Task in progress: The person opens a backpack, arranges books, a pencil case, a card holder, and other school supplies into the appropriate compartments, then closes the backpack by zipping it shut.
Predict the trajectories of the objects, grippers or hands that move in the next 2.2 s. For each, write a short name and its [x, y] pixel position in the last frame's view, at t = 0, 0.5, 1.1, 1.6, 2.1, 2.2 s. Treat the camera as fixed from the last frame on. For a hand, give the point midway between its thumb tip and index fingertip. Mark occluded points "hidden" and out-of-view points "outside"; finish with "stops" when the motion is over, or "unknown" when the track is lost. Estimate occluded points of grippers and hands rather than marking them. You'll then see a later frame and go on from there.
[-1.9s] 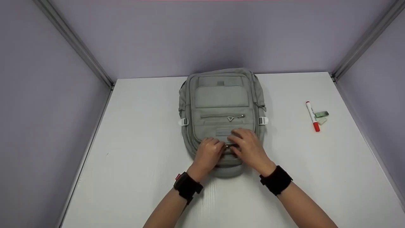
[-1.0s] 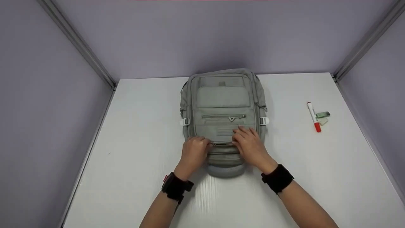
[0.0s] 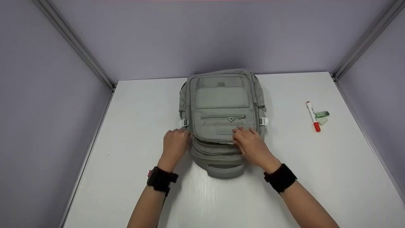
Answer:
left hand: [188, 135] [185, 120] [183, 112] [205, 117] [215, 130] [213, 130]
right hand: [233, 140] [234, 142] [236, 140] [237, 135] stops

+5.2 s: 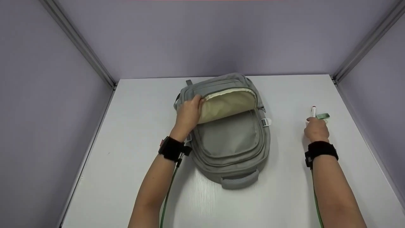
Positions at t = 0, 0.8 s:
white marker with red cap: [314, 119] [289, 119]
right hand: [308, 124] [294, 123]

